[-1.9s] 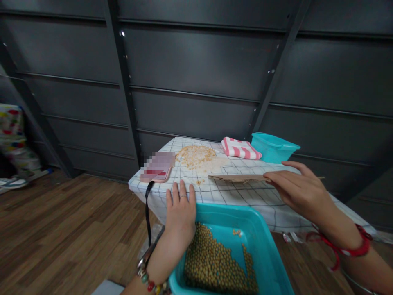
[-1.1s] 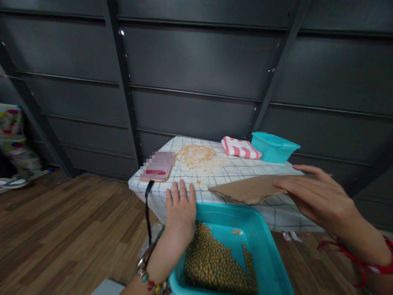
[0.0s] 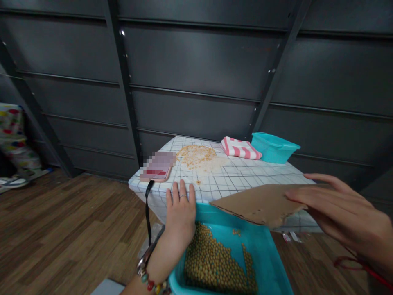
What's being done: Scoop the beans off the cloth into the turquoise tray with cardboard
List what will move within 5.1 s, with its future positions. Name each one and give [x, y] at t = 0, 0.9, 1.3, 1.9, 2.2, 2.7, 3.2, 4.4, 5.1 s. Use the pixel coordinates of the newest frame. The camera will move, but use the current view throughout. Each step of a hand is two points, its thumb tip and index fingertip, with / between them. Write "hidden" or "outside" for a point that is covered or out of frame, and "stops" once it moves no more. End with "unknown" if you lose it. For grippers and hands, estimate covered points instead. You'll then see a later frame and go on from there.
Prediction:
brown cardboard piece: [270, 202] [241, 181] [248, 186] [252, 190] [260, 192] [261, 191] [256, 193] [259, 186] [257, 188]
right hand: [308, 202]/[289, 196] [267, 182]/[251, 181] [277, 186]/[263, 185] [287, 187]/[270, 187] [295, 191]/[279, 190] [294, 190]/[280, 190] [292, 192]/[276, 191] [289, 186]/[277, 185] [287, 188]/[274, 188]

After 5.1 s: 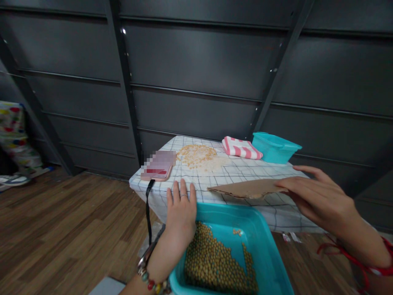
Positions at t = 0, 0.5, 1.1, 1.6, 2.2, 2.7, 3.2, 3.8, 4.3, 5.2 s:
brown cardboard piece: [258, 188] [257, 192] [268, 196] [254, 173] [247, 163] [245, 150] [248, 151] [257, 156] [260, 160] [256, 165]
right hand: [289, 188]/[275, 187] [291, 191]/[275, 190] [309, 197]/[290, 191] [275, 177]/[262, 177] [263, 164]/[250, 163] [259, 146]/[245, 142] [262, 146]/[249, 141] [272, 151]/[257, 147] [277, 156]/[258, 153] [278, 166]/[262, 166]

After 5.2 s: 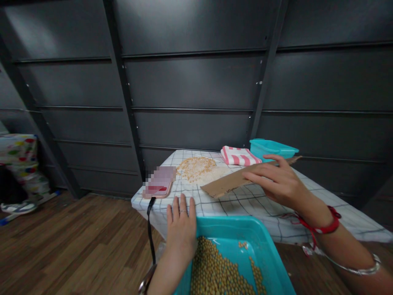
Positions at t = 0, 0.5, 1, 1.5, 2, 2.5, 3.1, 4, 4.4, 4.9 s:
brown cardboard piece: [241, 178] [245, 181] [255, 185] [264, 192] [263, 190] [259, 194] [262, 206] [228, 170] [214, 164] [207, 152]
right hand: [260, 177]/[245, 178] [267, 176]/[252, 178] [277, 183]/[259, 181] [285, 189]/[270, 186] [284, 189]/[268, 187] [280, 191]/[264, 189] [289, 205]/[268, 200] [243, 168]/[231, 165] [226, 162]/[213, 158] [214, 150]/[207, 149]

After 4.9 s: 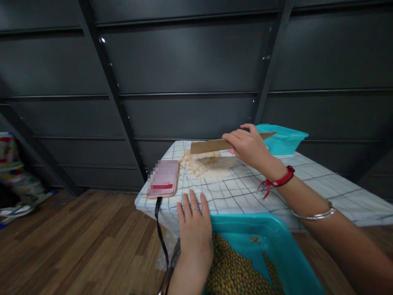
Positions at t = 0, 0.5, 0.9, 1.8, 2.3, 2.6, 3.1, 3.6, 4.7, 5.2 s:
brown cardboard piece: [222, 145] [224, 142] [207, 143] [207, 149] [201, 156] [207, 150] [216, 151] [213, 156] [197, 156] [195, 161]
right hand: [233, 142]/[222, 141] [233, 137]/[225, 139] [214, 138]/[209, 141] [218, 139]/[211, 144] [212, 142]/[206, 145] [220, 136]/[213, 139] [225, 137]/[220, 141] [222, 140]/[217, 145] [210, 143]/[201, 147] [208, 145]/[201, 149]

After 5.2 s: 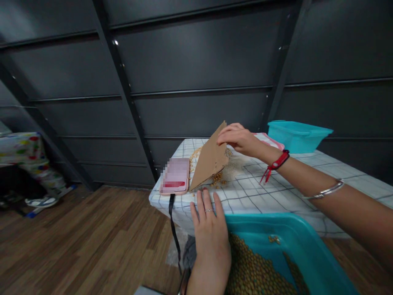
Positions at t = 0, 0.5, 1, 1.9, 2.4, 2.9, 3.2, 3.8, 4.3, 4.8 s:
brown cardboard piece: [211, 158] [212, 156] [223, 153] [233, 150] [212, 150] [211, 153] [213, 150] [212, 152] [216, 151] [218, 152]
right hand: [225, 141]/[217, 146] [227, 138]/[218, 144] [234, 136]/[226, 142] [244, 135]/[235, 140] [228, 137]/[217, 141] [228, 139]/[217, 143] [229, 137]/[218, 141] [229, 139]/[218, 143] [232, 139]/[221, 143] [232, 140]/[223, 144]

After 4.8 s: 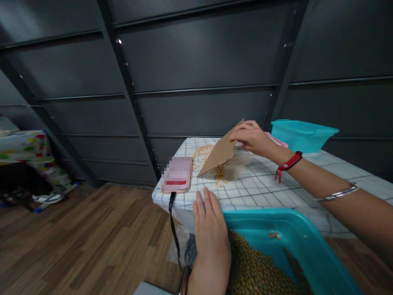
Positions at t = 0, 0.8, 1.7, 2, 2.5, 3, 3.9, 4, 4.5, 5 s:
brown cardboard piece: [222, 151] [220, 152] outside outside outside outside [353, 159] [335, 160] [331, 169] [321, 177]
left hand: [207, 217]/[210, 192] [212, 216]/[224, 195] [228, 216]/[228, 195] [233, 217]/[231, 195] [237, 218]/[233, 196] [239, 219]/[236, 198] [235, 217]/[231, 197] [234, 217]/[232, 197] [230, 219]/[230, 196] [226, 219]/[226, 195]
right hand: [236, 139]/[226, 143] [236, 140]/[227, 144] outside outside outside outside [362, 145]/[345, 149] [347, 145]/[334, 147] [347, 159]/[327, 160] [352, 168]/[323, 168]

